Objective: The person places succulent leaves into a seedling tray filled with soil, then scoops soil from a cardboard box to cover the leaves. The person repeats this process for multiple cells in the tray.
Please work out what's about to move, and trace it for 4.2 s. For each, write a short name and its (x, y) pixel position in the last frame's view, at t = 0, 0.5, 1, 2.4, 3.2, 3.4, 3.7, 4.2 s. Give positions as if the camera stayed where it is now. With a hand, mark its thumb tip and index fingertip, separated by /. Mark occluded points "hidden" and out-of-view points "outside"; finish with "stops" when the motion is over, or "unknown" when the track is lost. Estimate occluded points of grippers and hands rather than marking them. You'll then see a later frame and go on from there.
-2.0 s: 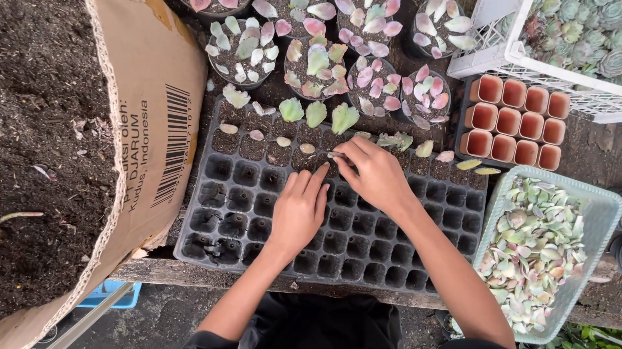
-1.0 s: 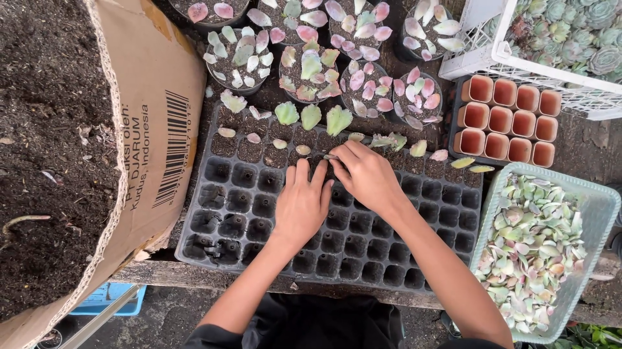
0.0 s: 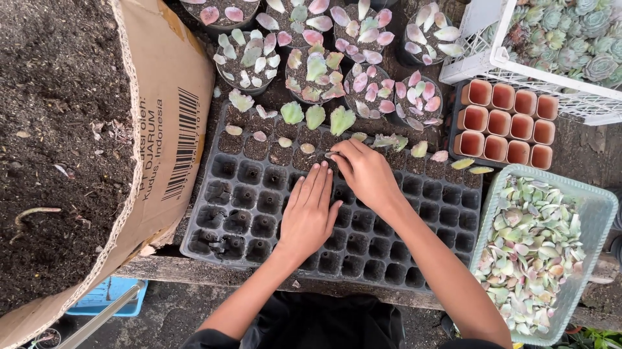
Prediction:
left hand: (341, 200)/(331, 172) (347, 206)/(340, 171) (347, 205)/(338, 170) (333, 205)/(332, 176) (193, 277)/(213, 261) (34, 268)/(20, 237) (68, 217)/(55, 181) (56, 243)/(83, 212)
right hand: (338, 155)/(333, 151) (364, 175)/(358, 167) (372, 193)/(364, 188) (344, 197)/(338, 173) (292, 254)/(292, 229) (173, 252)/(150, 273) (40, 221)/(52, 216) (111, 208)/(110, 215)

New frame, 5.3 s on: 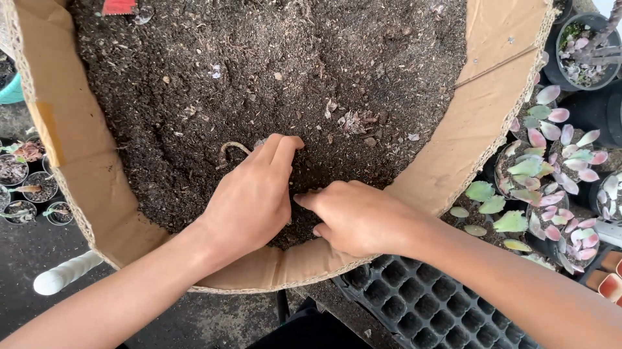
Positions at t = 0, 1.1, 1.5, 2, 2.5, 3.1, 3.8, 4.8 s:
pinch of dark soil: hidden (383, 204) (615, 331) (548, 303) (539, 294) (539, 294) hidden hidden
left hand: (271, 182)/(296, 149) (286, 156)/(298, 148) outside/(558, 330) (514, 313)/(522, 298) (504, 303)/(513, 288) (495, 303)/(505, 286) (490, 303)/(506, 285) (505, 316)/(512, 296)
right hand: (320, 229)/(296, 201) (379, 220)/(352, 205) outside/(557, 324) (534, 310)/(523, 295) (556, 318)/(538, 289) (513, 319)/(525, 288) (508, 315)/(513, 287) (532, 316)/(524, 299)

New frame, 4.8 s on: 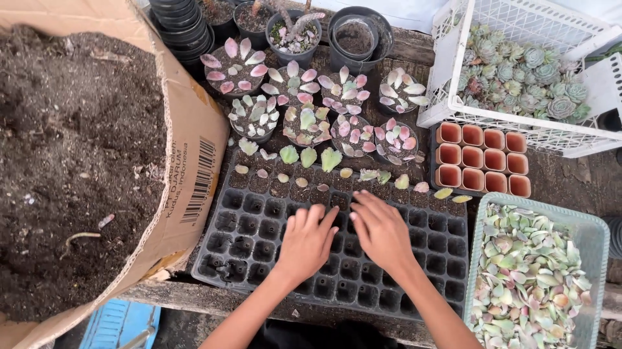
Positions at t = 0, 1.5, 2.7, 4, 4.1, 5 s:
small pale succulent sprig: hidden hidden hidden (101, 152) (136, 140) (147, 139)
left hand: (334, 229)/(335, 212) (75, 200)/(41, 161) (10, 217)/(31, 171) (3, 201)/(18, 192) (11, 202)/(26, 194) (39, 202)/(49, 196)
right hand: (352, 216)/(351, 208) (87, 176)/(81, 168) (85, 173)/(44, 160) (55, 143)/(44, 153) (94, 136)/(92, 144) (118, 192)/(117, 196)

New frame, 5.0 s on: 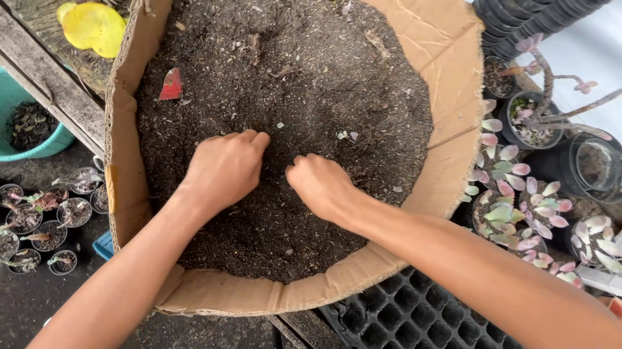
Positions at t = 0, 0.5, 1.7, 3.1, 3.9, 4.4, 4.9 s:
pinch of dark soil: hidden (463, 238) (528, 339) hidden hidden hidden hidden
left hand: (252, 153)/(257, 150) (256, 139)/(268, 130) (493, 343)/(499, 326) (486, 346)/(502, 337) outside/(508, 332) (495, 347)/(505, 320) outside/(508, 336)
right hand: (308, 180)/(302, 181) (463, 251)/(445, 228) outside/(532, 321) outside/(506, 321) outside/(517, 337) outside/(505, 329) outside/(512, 344)

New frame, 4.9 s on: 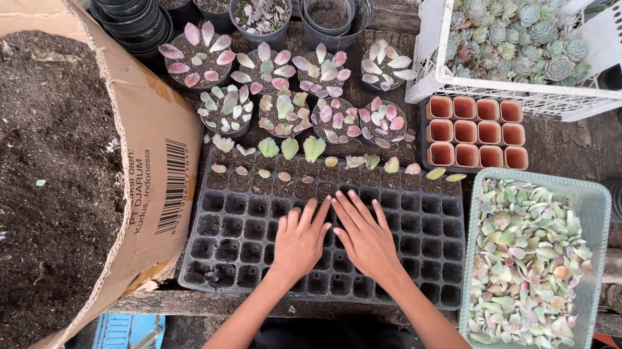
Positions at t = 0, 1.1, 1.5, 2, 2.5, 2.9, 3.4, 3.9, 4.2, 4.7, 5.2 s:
pinch of dark soil: hidden hidden hidden hidden hidden hidden hidden outside (204, 188) (329, 192) hidden
left hand: (328, 225)/(329, 198) (320, 224)/(316, 203) (318, 231)/(319, 208) (269, 259)/(282, 246) (47, 250)/(27, 229) (47, 269)/(63, 243) (29, 277)/(29, 264) outside outside/(6, 231) (296, 214)/(307, 202) (306, 211)/(312, 197)
right hand: (335, 229)/(332, 203) (328, 224)/(325, 197) (331, 225)/(328, 198) (296, 204)/(292, 184) outside (82, 243)/(72, 235) (89, 252)/(97, 248) outside (200, 200)/(184, 193) (330, 195)/(316, 185) (325, 218)/(317, 193)

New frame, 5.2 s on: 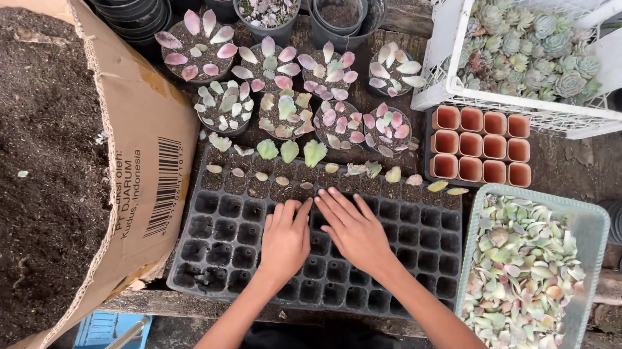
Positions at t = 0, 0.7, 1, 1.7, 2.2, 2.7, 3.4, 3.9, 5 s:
left hand: (304, 218)/(310, 203) (317, 230)/(319, 207) (314, 235)/(320, 212) (321, 242)/(322, 223) (313, 231)/(314, 207) (294, 235)/(301, 216) (310, 224)/(315, 201) (294, 236)/(315, 202) (407, 275)/(397, 278)
right hand: (323, 227)/(316, 200) (332, 231)/(331, 201) (332, 227)/(334, 196) (329, 241)/(335, 210) (318, 236)/(319, 207) (311, 234)/(312, 203) (316, 228)/(318, 200) (314, 228)/(315, 199) (482, 274)/(461, 291)

